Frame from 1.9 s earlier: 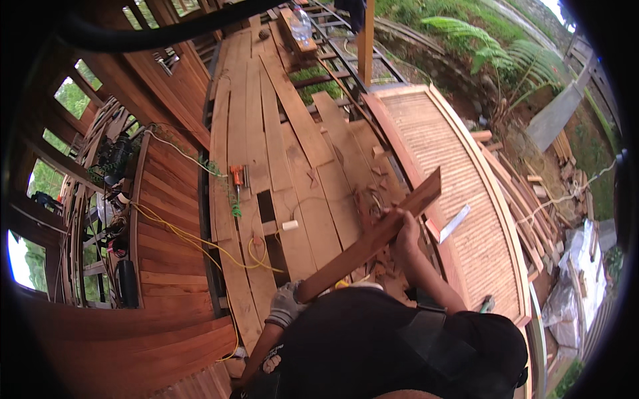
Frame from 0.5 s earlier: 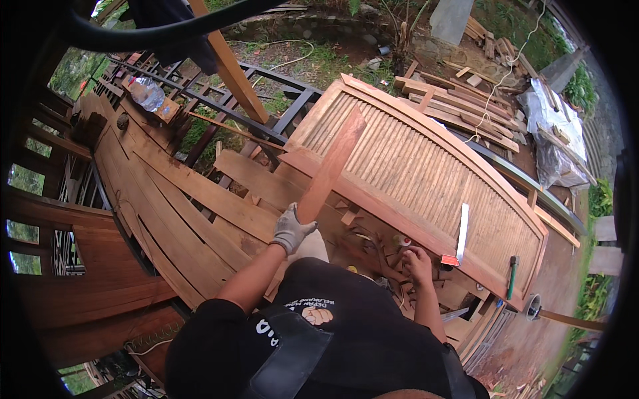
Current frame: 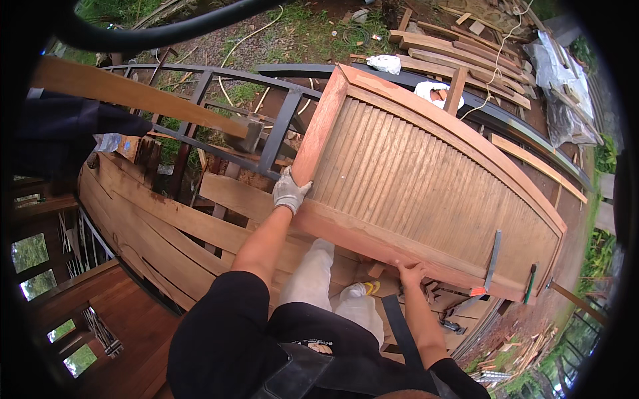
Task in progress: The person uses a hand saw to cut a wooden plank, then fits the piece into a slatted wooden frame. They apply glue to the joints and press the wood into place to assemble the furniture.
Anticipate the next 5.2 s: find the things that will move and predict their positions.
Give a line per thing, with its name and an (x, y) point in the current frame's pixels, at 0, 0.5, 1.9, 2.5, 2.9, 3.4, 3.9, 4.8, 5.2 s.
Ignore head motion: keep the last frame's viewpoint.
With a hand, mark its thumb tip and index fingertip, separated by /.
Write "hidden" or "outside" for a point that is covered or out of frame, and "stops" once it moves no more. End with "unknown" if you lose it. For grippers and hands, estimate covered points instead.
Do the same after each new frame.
short reddish mitered wooden plank: (312, 145) (312, 152) (314, 143) (324, 162) (316, 137) (318, 140) (315, 140) (317, 140) (320, 134)
left hand: (311, 184)/(290, 168) (316, 166)/(299, 150) (311, 179)/(293, 151) (311, 201)/(292, 171) (311, 198)/(288, 166) (310, 195)/(291, 165) (324, 160)/(301, 137) stops
right hand: (397, 263)/(422, 262) (394, 272)/(428, 267) (396, 259)/(421, 239) (326, 209)/(335, 196) (308, 169)/(314, 161) (373, 233)/(385, 217) (370, 232)/(385, 216) stops

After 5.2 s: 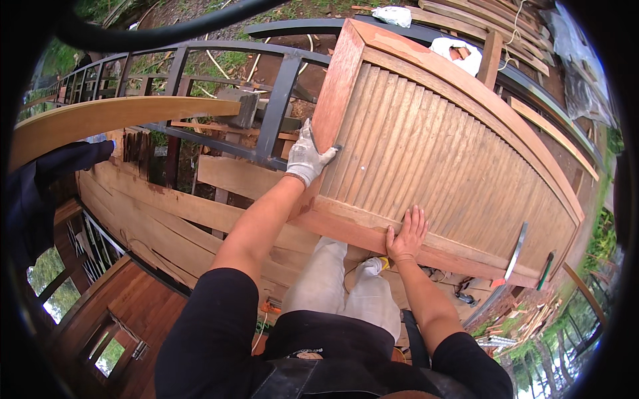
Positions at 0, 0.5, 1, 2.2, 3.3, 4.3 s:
short reddish mitered wooden plank: (330, 112) (326, 117) (319, 138) (327, 106) (321, 107) (341, 125)
left hand: (335, 149)/(305, 118) (337, 149)/(303, 117) (323, 163)/(303, 141) (340, 133)/(302, 114) (333, 134)/(299, 117) (328, 190)/(303, 167)

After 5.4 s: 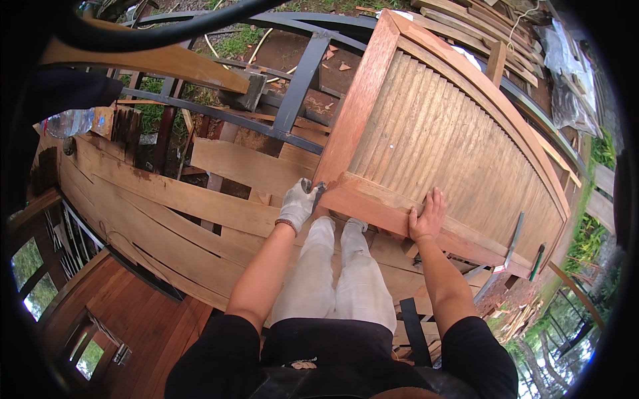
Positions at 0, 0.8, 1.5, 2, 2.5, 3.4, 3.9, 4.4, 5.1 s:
short reddish mitered wooden plank: (354, 107) (354, 111) (348, 112) (356, 103) (346, 93) (352, 94) (333, 74) (389, 119) (389, 119)
left hand: (323, 187)/(308, 190) (311, 187)/(314, 188) (292, 167)/(294, 169) (363, 130)/(330, 105) (343, 124)/(314, 101) (342, 122)/(313, 100) (323, 104)/(297, 86) (411, 184)/(414, 156) (465, 241)/(477, 224)
right hand: (414, 208)/(430, 191) (414, 210)/(431, 193) (413, 208)/(428, 190) (411, 209)/(427, 192) (402, 207)/(418, 191) (401, 207)/(416, 190) (400, 204)/(412, 189) (407, 304)/(405, 304) (492, 258)/(486, 260)

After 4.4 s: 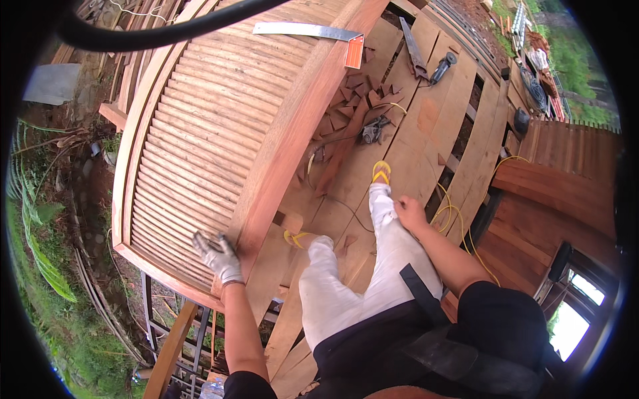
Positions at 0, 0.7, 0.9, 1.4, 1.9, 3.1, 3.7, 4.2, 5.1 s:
short reddish mitered wooden plank: (165, 275) (165, 275) (165, 275) (161, 289) (165, 284) (159, 287) (157, 271) (164, 240) (220, 109)
metal try square with orange handle: (318, 31) (318, 31) (318, 31) (319, 11) (78, 228) (82, 221) (240, 123) (221, 130) (221, 130)
hand saw with reddish-brown handle: (414, 52) (414, 52) (414, 52) (414, 52) (414, 52) (414, 52) (414, 52) (414, 52) (413, 69)
left hand: (219, 234)/(194, 233) (293, 136)/(263, 125) (304, 126)/(270, 120) (173, 261)/(165, 284) (176, 256)/(172, 276) (180, 257)/(174, 278) (181, 266)/(168, 285) (339, 78)/(321, 43) (351, 77)/(326, 45)
right hand: (392, 204)/(395, 204) (340, 62)/(350, 65) (337, 52)/(347, 61) (357, 23)/(369, 27) (75, 224)/(75, 217) (103, 236)/(104, 229) (284, 144)/(295, 144) (395, 116)/(397, 117) (410, 94)/(411, 93)

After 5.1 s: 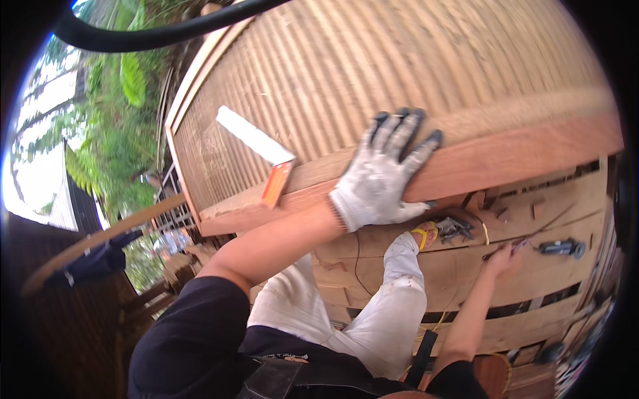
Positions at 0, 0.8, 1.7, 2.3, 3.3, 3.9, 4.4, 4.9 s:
short reddish mitered wooden plank: (182, 180) (182, 191) (171, 218) (189, 184) (199, 195) (194, 169) (192, 172) (187, 155)
hand saw with reddish-brown handle: (534, 234) (256, 130) (176, 165) (176, 165) (176, 165) (176, 165) (176, 165) (235, 133)
left hand: (421, 203)/(431, 133) (213, 195)/(202, 197) (164, 232)/(156, 220) (221, 228)/(214, 225) (223, 237)/(229, 229) (227, 232)/(232, 229) (207, 213)/(206, 212) (197, 150)/(190, 158)
right hand: (508, 244)/(512, 241) (316, 195)/(323, 189) (187, 209)/(187, 204) (203, 171)/(207, 172) (206, 197)/(200, 187) (199, 185)/(199, 175) (204, 189)/(199, 180) (317, 226)/(310, 201)

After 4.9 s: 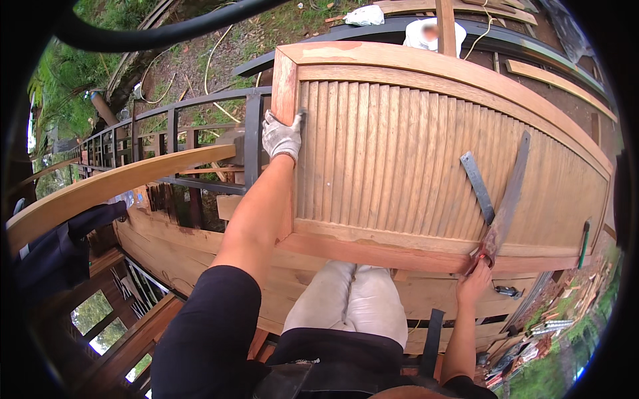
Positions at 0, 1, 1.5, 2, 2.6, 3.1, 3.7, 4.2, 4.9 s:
short reddish mitered wooden plank: (284, 112) (287, 115) (289, 116) (290, 112) (288, 113) (288, 113) (290, 113) (286, 113) (290, 174)
hand saw with reddish-brown handle: (504, 211) (282, 80) (283, 82) (275, 72) (260, 66) (289, 82) (373, 126) (374, 123) (397, 168)
left hand: (302, 114)/(265, 113) (304, 117)/(271, 117) (305, 119)/(273, 120) (306, 117)/(273, 117) (306, 120)/(273, 120) (305, 119)/(273, 120) (308, 119)/(274, 118) (304, 116)/(270, 114) (302, 197)/(274, 181)
right hand: (469, 272)/(482, 259) (346, 130)/(355, 135) (353, 135)/(360, 139) (352, 126)/(358, 130) (337, 122)/(344, 124) (360, 135)/(365, 138) (438, 216)/(440, 217) (420, 214)/(424, 215) (425, 232)/(429, 236)

